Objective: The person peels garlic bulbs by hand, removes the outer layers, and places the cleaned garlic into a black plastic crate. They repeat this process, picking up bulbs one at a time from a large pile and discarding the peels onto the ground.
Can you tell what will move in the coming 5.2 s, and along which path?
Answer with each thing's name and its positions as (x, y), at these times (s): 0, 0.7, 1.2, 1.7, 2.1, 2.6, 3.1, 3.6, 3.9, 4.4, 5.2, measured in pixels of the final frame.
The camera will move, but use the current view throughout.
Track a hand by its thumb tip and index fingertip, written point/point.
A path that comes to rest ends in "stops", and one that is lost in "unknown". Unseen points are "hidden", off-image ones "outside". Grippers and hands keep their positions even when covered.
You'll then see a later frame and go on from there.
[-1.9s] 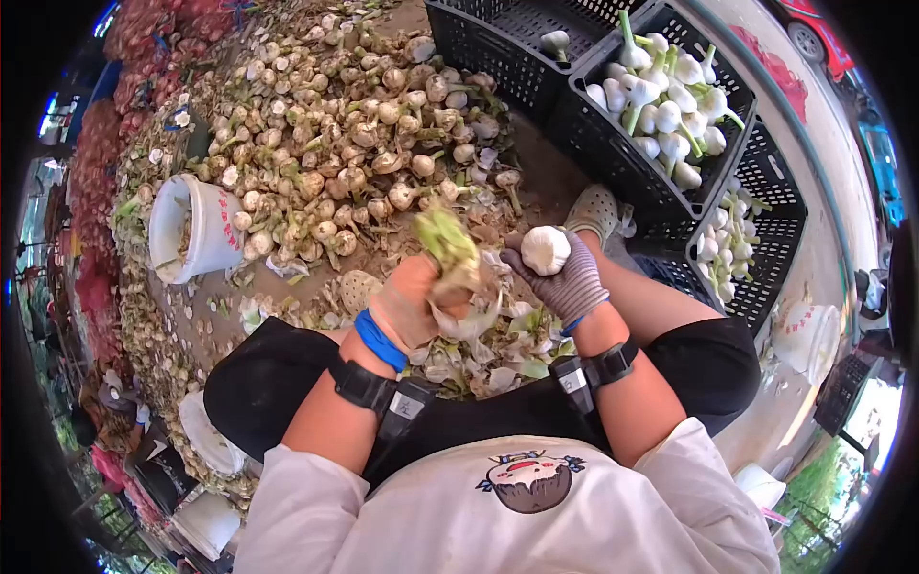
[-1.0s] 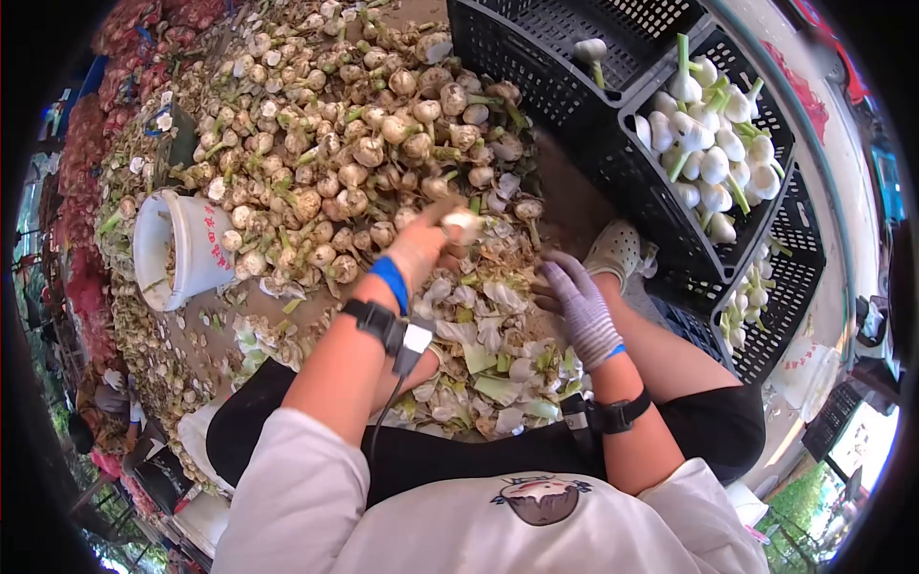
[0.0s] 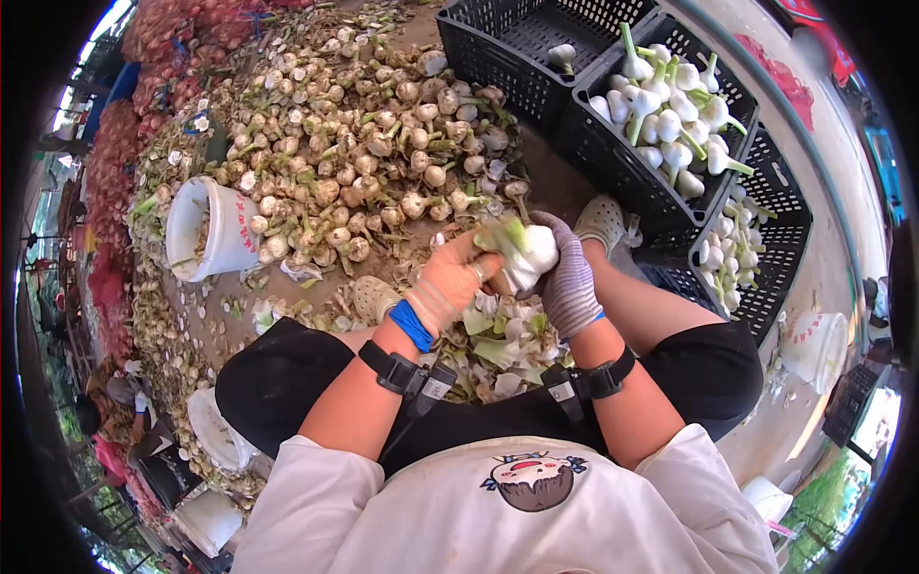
garlic bulb: (533, 248) (544, 254) (710, 146) (710, 146) (710, 146) (710, 146) hidden hidden hidden hidden hidden
garlic bulb: hidden hidden hidden (503, 247) (524, 259) (544, 252) hidden hidden hidden hidden hidden
garlic bulb: hidden hidden hidden hidden hidden hidden hidden hidden hidden (505, 243) (524, 254)
left hand: (500, 251)/(507, 234) (497, 310)/(515, 289) (429, 212)/(432, 195) (483, 226)/(487, 229) (483, 265)/(495, 252) (485, 252)/(499, 245) (456, 216)/(470, 189) (478, 231)/(475, 206) (486, 247)/(481, 236) (492, 224)/(495, 227) (524, 262)/(492, 235)
right hand: (544, 226)/(531, 213) (563, 215)/(541, 219) (522, 212)/(524, 213) (503, 267)/(505, 220) (538, 224)/(529, 217) (552, 225)/(529, 226) (510, 284)/(513, 252) (525, 248)/(532, 224) (533, 285)/(551, 269) (506, 261)/(510, 218) (525, 228)/(536, 234)

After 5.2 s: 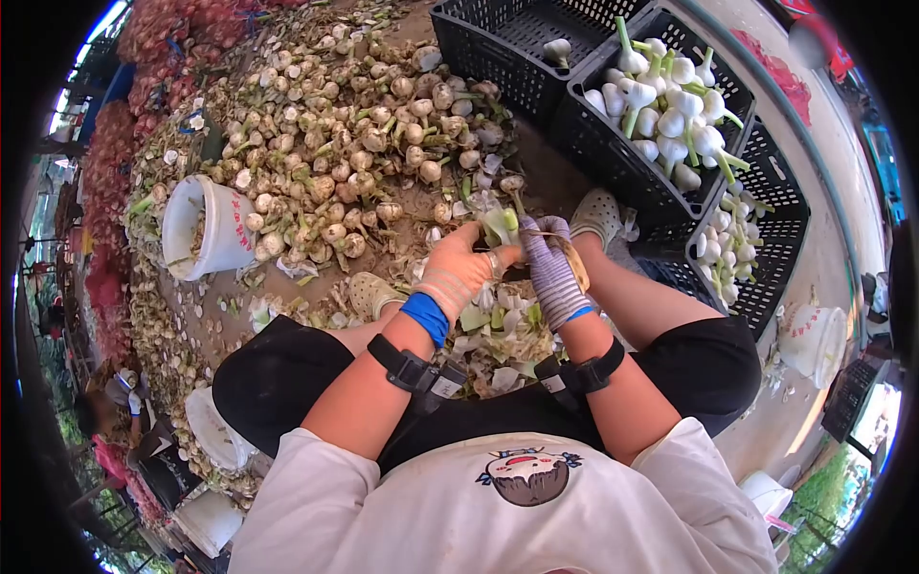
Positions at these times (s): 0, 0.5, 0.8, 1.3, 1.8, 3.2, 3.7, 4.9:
garlic bulb: (520, 247) (515, 242) (523, 249) (536, 248) (549, 246) hidden hidden hidden
garlic bulb: (442, 212) (442, 212) (442, 212) (442, 212) (442, 212) (504, 241) (510, 236) (514, 249)
left hand: (520, 254)/(487, 228) (472, 228)/(474, 218) (461, 230)/(469, 221) (475, 257)/(497, 241) (502, 269)/(506, 260) (471, 231)/(475, 223) (498, 267)/(495, 242) (476, 232)/(476, 221)
right hand: (521, 221)/(531, 227) (540, 210)/(513, 234) (537, 216)/(516, 222) (497, 270)/(518, 285) (548, 200)/(516, 218) (495, 257)/(505, 226) (501, 257)/(510, 213) (521, 226)/(507, 223)

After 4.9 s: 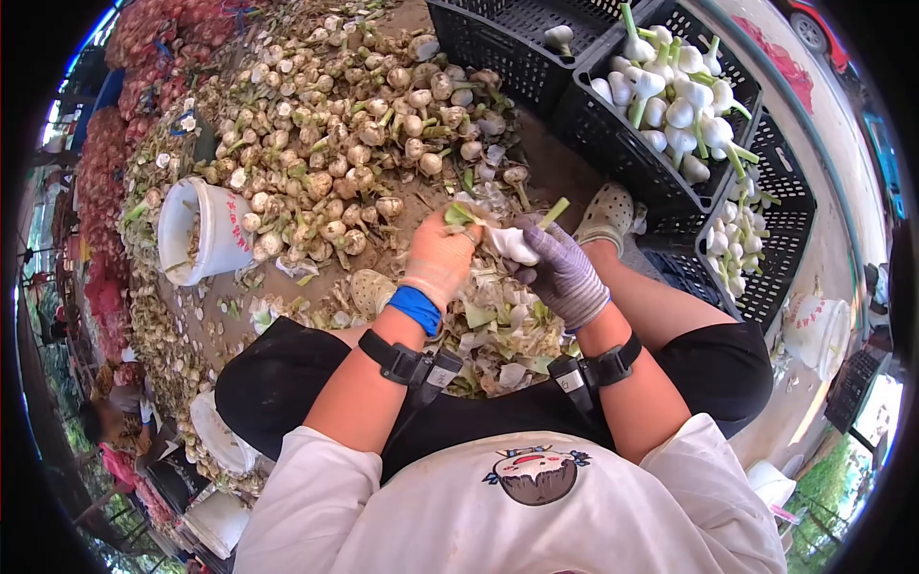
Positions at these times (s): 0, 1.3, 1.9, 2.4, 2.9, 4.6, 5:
garlic bulb: (389, 207) (499, 215) (524, 230) (532, 248) (523, 244) (513, 247) (610, 28)
left hand: (483, 232)/(483, 219) (486, 208)/(498, 214) (485, 230)/(486, 231) (519, 256)/(521, 238) (507, 236)/(489, 208) (485, 229)/(485, 196) (382, 183)/(352, 164)
right hand: (531, 225)/(516, 222) (499, 235)/(523, 193) (518, 247)/(518, 209) (547, 213)/(527, 230) (548, 212)/(537, 214) (505, 264)/(505, 204) (577, 83)/(552, 72)

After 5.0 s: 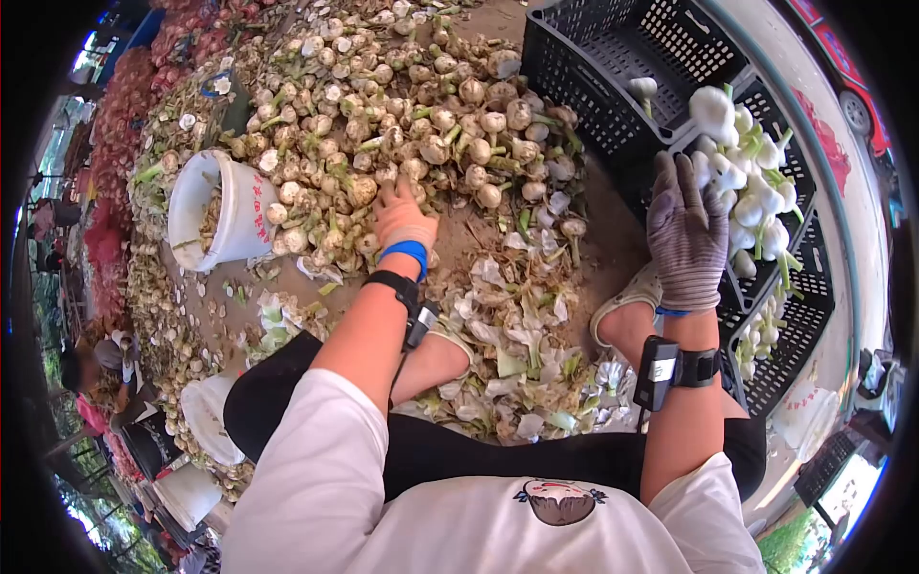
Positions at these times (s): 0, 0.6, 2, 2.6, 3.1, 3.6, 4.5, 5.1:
garlic bulb: (712, 110) (666, 58) stops
garlic bulb: hidden (530, 275) (602, 325) (593, 315) (615, 203) (653, 105) hidden hidden
garlic bulb: hidden hidden hidden hidden hidden (517, 259) (594, 355) (613, 330)
left hand: (440, 211)/(409, 181) (509, 242)/(527, 257) (563, 317)/(560, 289) (572, 316)/(572, 304) (527, 318)/(522, 295) (501, 253)/(518, 258) (586, 378)/(590, 362) (580, 307)/(592, 292)
right hand: (698, 193)/(673, 166) (521, 306)/(533, 242) (616, 297)/(601, 294) (588, 294)/(588, 294) (643, 211)/(601, 205) (514, 270)/(529, 243) (617, 320)/(599, 312) (627, 304)/(618, 302)

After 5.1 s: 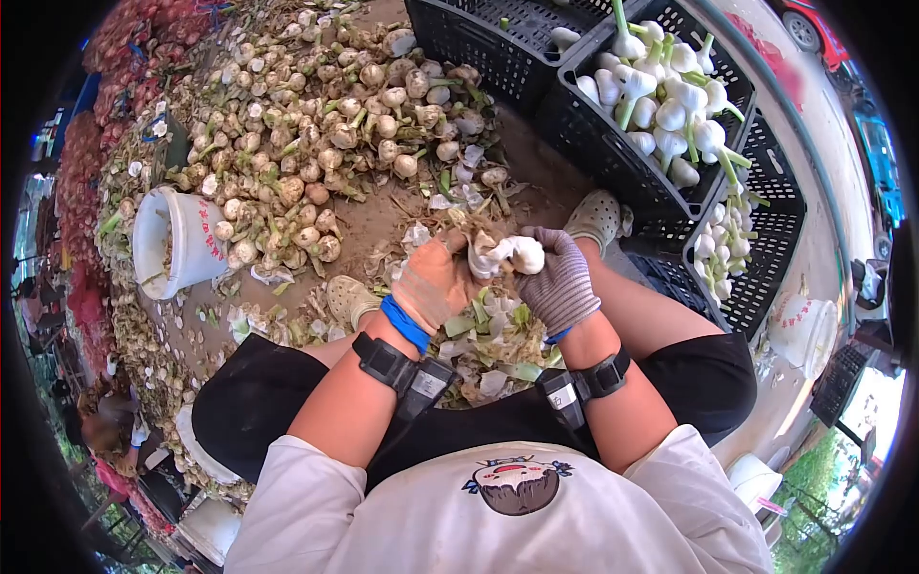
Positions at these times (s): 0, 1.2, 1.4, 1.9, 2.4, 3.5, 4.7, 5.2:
garlic bulb: (526, 255) (593, 195) (761, 208) hidden hidden hidden hidden hidden
garlic bulb: (494, 177) (494, 177) (502, 189) (526, 227) (504, 237) (528, 246) hidden hidden
garlic bulb: hidden hidden hidden hidden hidden hidden (491, 247) (509, 257)
left hand: (474, 236)/(487, 219) (554, 203)/(550, 195) (511, 197)/(521, 186) (531, 196)/(525, 201) (479, 236)/(477, 235) (488, 267)/(494, 236) (476, 215)/(482, 218) (483, 269)/(485, 259)
right hand: (540, 229)/(530, 229) (627, 185)/(605, 173) (705, 190)/(682, 164) (526, 234)/(544, 196) (516, 251)/(507, 217) (537, 229)/(518, 229) (482, 269)/(492, 214) (529, 250)/(494, 241)

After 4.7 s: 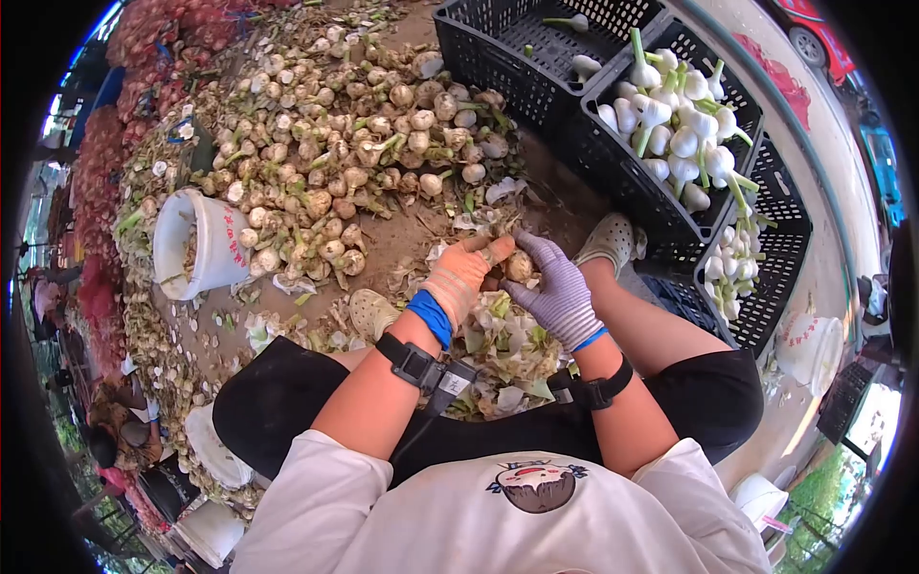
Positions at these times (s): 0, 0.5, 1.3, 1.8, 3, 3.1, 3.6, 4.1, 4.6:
garlic bulb: (518, 265) (537, 275) (528, 277) (520, 298) hidden hidden hidden hidden hidden
garlic bulb: hidden hidden hidden hidden (482, 197) (518, 243) (533, 266) (533, 288) (510, 252)
left hand: (506, 236)/(510, 238) (514, 285)/(515, 277) (489, 256)/(514, 242) (455, 226)/(458, 204) (475, 184)/(476, 184) (510, 211)/(514, 211) (502, 262)/(508, 254) (489, 246)/(500, 225) (487, 259)/(487, 240)
right hand: (509, 286)/(521, 235) (555, 269)/(522, 260) (555, 255)/(527, 259) (506, 326)/(512, 262) (504, 242)/(531, 193) (506, 267)/(526, 213) (564, 260)/(531, 250) (555, 250)/(518, 274) (524, 211)/(502, 208)

